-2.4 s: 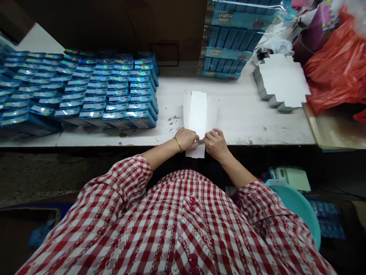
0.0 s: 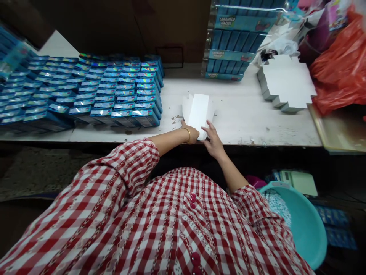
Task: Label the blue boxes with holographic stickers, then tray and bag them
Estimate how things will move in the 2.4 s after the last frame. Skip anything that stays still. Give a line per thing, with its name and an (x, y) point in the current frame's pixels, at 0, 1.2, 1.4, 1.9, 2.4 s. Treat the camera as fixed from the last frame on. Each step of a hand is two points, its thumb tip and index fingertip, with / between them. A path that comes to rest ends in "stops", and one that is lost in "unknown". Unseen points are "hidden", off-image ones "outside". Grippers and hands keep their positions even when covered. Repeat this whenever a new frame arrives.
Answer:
white cardboard tray blank: (198, 115) (191, 143) (192, 141) (191, 144) (190, 144)
left hand: (195, 142)/(195, 140) (182, 124)/(188, 124) (187, 121)/(187, 124) (190, 123)/(192, 125) (188, 125)/(186, 121)
right hand: (201, 139)/(202, 127) (195, 122)/(194, 121) (204, 119)/(201, 113) (200, 122)/(192, 119) (199, 121)/(195, 112)

